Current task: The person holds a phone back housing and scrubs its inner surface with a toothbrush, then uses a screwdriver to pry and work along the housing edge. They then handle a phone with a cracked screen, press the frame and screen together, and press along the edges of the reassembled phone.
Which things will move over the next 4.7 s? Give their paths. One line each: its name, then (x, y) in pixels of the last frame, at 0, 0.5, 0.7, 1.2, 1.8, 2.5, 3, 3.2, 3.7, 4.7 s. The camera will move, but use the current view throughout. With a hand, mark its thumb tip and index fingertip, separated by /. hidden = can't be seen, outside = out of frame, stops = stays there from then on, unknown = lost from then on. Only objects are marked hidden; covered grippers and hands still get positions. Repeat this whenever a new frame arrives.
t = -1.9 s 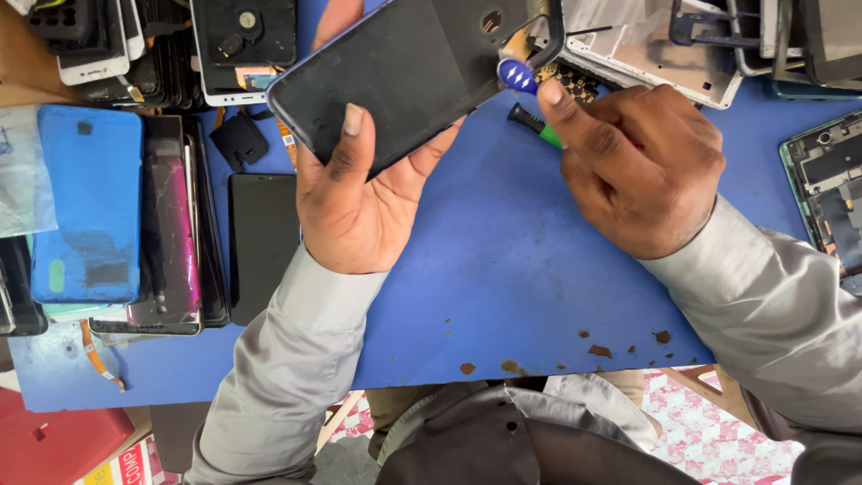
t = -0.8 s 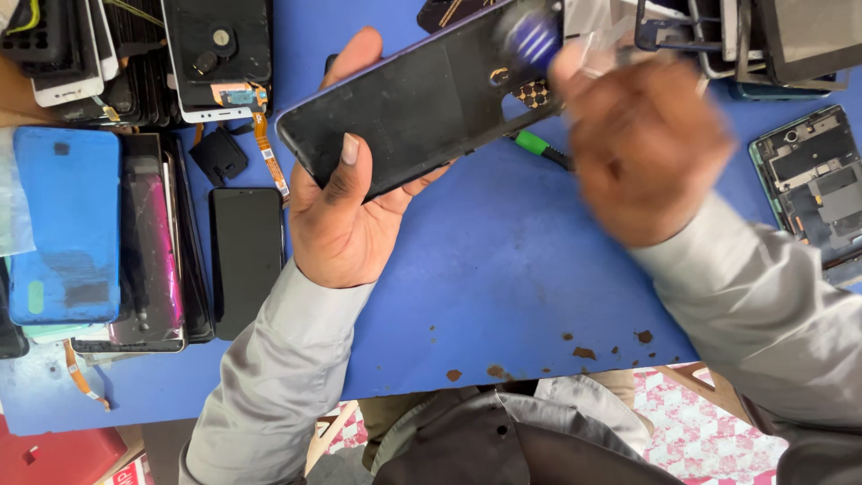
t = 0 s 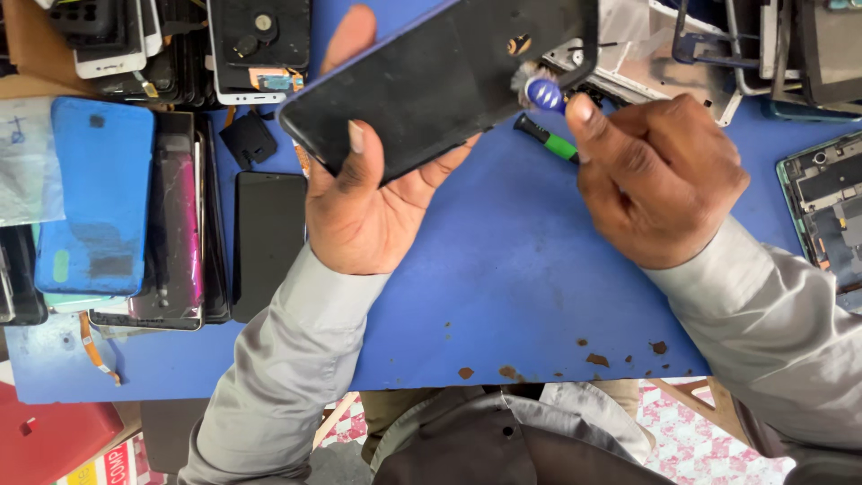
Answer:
purple phone back housing: (439, 74) (484, 72) (477, 81) (461, 89) (390, 63) (418, 92) (441, 90) (454, 94) (486, 130) (446, 123)
toothbrush with pink bear handle: (555, 100) (492, 159) (504, 140) (540, 99) (613, 63) (607, 71) (617, 82) stops
green and black screwdriver: (560, 147) (560, 147) (560, 147) (560, 147) (560, 147) (560, 147) (557, 144) (666, 76) outside (687, 127)
left hand: (357, 129)/(357, 32) (414, 154)/(401, 50) (398, 197)/(412, 91) (310, 150)/(388, 118) (246, 110)/(334, 31) (282, 101)/(379, 37) (350, 85)/(402, 48) (377, 92)/(417, 58) (414, 122)/(448, 96) (454, 139)/(474, 50)
right hand: (610, 134)/(576, 101) (558, 163)/(542, 150) (569, 144)/(551, 138) (578, 129)/(571, 127) (658, 81)/(641, 32) (657, 95)/(641, 53) (557, 154)/(569, 134) (684, 91)/(697, 72) outside/(751, 69) (722, 159)/(661, 73)

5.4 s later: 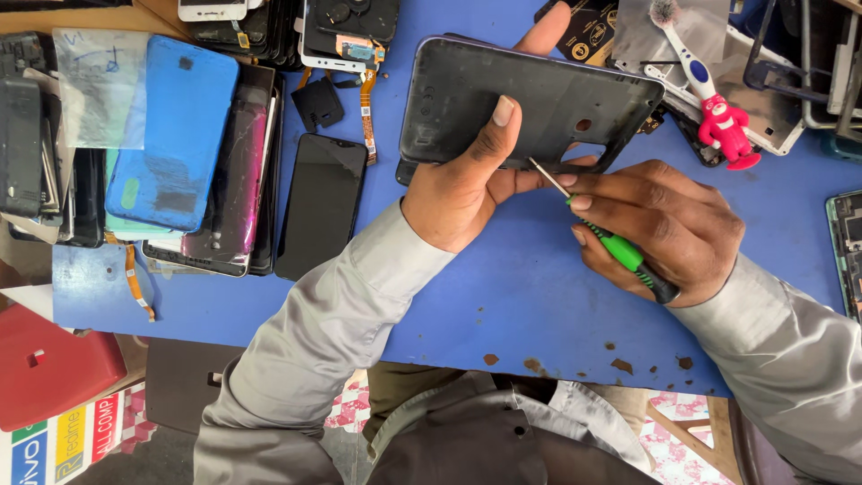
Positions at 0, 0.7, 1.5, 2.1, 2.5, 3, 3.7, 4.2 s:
purple phone back housing: (528, 105) (531, 110) (531, 121) (531, 128) (531, 128) (530, 127) (542, 133) (549, 150)
green and black screwdriver: (603, 236) (616, 241) (634, 262) (633, 257) (632, 254) (628, 250) (667, 230) (743, 200)
left hand: (510, 102)/(541, 28) (528, 122)/(547, 98) (524, 145)/(551, 131) (534, 145)/(550, 138) (533, 151)/(541, 145) (532, 148)/(541, 141) (538, 151)/(552, 148) (569, 164)/(587, 119)
right hand: (574, 220)/(586, 202) (578, 216)/(593, 200) (596, 233)/(609, 215) (598, 226)/(613, 216) (594, 223)/(611, 210) (595, 220)/(611, 206) (635, 213)/(656, 191) (588, 203)/(639, 191)

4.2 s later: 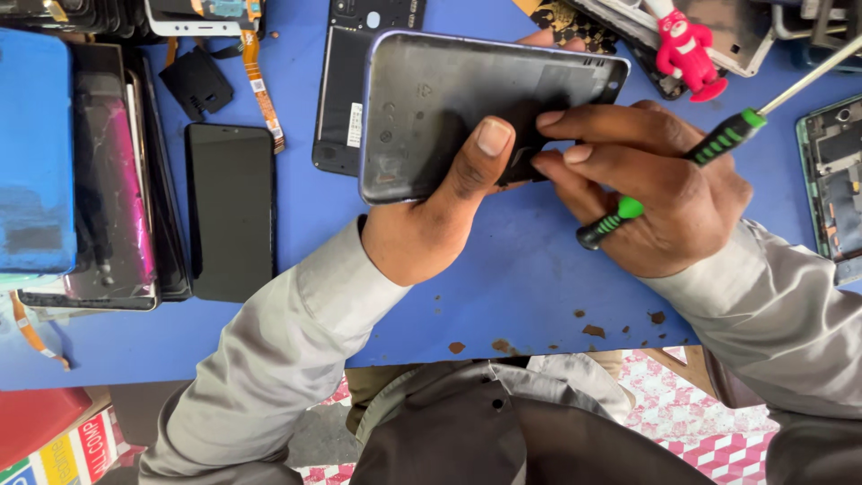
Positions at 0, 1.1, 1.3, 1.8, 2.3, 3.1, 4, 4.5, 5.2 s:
purple phone back housing: (482, 110) (457, 100) (428, 79) (427, 60) (430, 59) (439, 61) (458, 83) (457, 85) (468, 98)
green and black screwdriver: (714, 145) (775, 85) (798, 28) (783, 68) (584, 203) (659, 178) (561, 204) (563, 206) (733, 44)
left hand: (505, 128)/(525, 63) (481, 111)/(498, 53) (453, 89)/(460, 26) (437, 61)/(450, 3) (424, 57)/outside (422, 57)/outside (444, 88)/(496, 50) (445, 84)/(491, 58) (507, 150)/(521, 65)
right hand: (539, 164)/(593, 149) (651, 48)/(699, 48) (750, 8)/outside (820, 77)/outside (556, 179)/(584, 161) (623, 141)/(649, 122) (519, 187)/(498, 194) (524, 194)/(513, 196) (591, 59)/(645, 30)

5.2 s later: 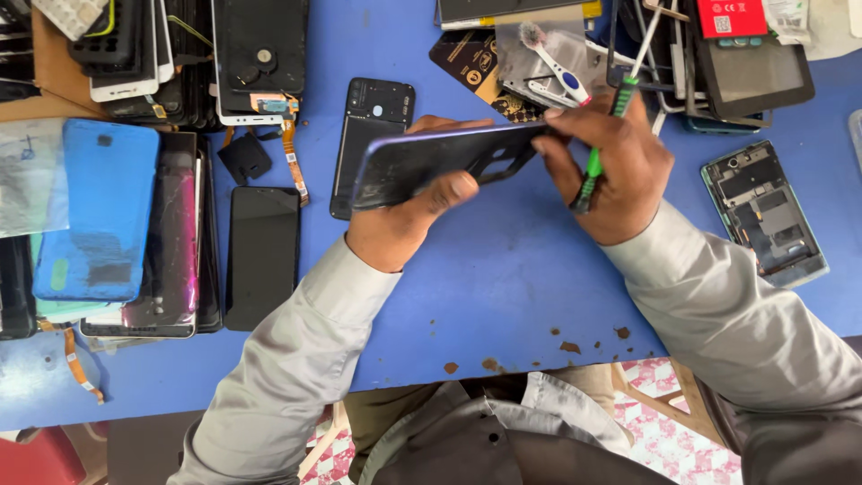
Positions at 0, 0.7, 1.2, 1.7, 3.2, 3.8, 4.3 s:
purple phone back housing: (447, 159) (526, 156) (478, 121) (372, 119) (396, 141) (402, 150) (404, 154)
green and black screwdriver: (617, 115) (655, 108) (661, 74) (629, 71) hidden (586, 80) (586, 80)
left hand: (474, 190)/(485, 136) (478, 241)/(500, 156) (468, 173)/(458, 103) (391, 127)/(342, 103) (416, 186)/(339, 111) (418, 202)/(355, 134) (417, 208)/(359, 123)
right hand: (535, 131)/(564, 110) (610, 94)/(604, 97) (655, 80)/(652, 41) (622, 81)/(623, 66) (627, 102)/(616, 93) (511, 164)/(500, 139) (497, 174)/(486, 138)

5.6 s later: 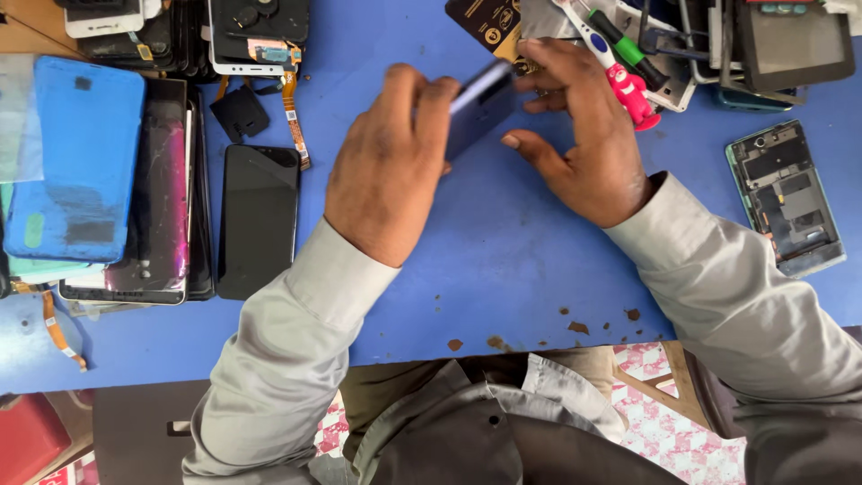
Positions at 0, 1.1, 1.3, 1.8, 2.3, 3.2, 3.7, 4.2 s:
purple phone back housing: (465, 115) (514, 108) (515, 105) (517, 115) (523, 129) (532, 124) (526, 130) (523, 125)
black phone body with cracked screen: (474, 119) (514, 98) (515, 97) (518, 101) (521, 111) stops
left hand: (434, 149)/(444, 85) (455, 136)/(462, 90) (453, 133)/(461, 89) (462, 143)/(462, 108) (481, 152)/(478, 115) (501, 154)/(482, 109) (497, 141)/(477, 110) (487, 135)/(475, 111)
right hand: (508, 138)/(529, 50) (582, 122)/(582, 78) (612, 128)/(580, 73) (620, 129)/(576, 94) (571, 133)/(578, 106) (556, 131)/(576, 106) (546, 136)/(568, 109) (580, 122)/(583, 97)

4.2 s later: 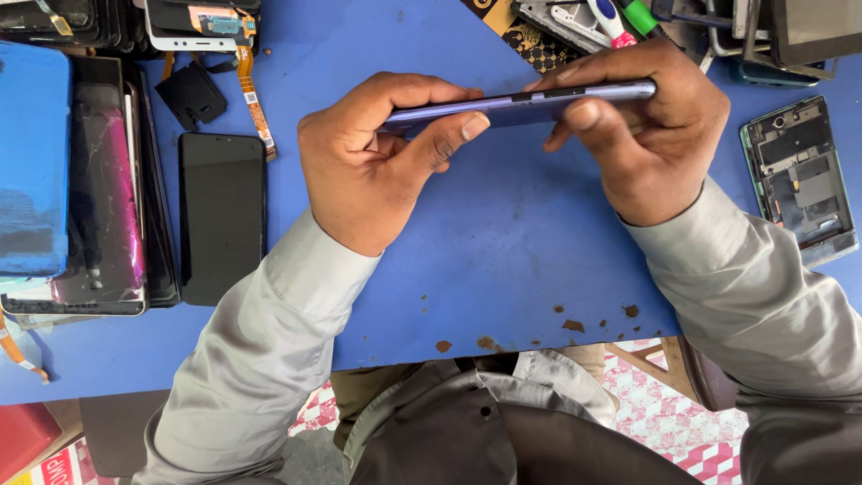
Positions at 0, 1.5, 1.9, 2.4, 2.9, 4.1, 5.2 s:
purple phone back housing: (517, 109) (504, 108) (502, 84) (494, 100) (499, 106) (518, 115) (506, 83)
black phone body with cracked screen: (517, 96) hidden hidden hidden hidden (519, 124) (501, 105)
left hand: (475, 121)/(461, 92) (441, 91)/(437, 78) (436, 79)/(441, 72) (416, 66)/(436, 77) (409, 141)/(464, 58) (470, 143)/(464, 98) (420, 107)/(395, 79)
right hand: (582, 106)/(585, 74) (652, 101)/(572, 72) (636, 64)/(597, 4) (519, 163)/(544, 59) (548, 140)/(559, 86) (588, 112)/(590, 90) (591, 108)/(579, 56)

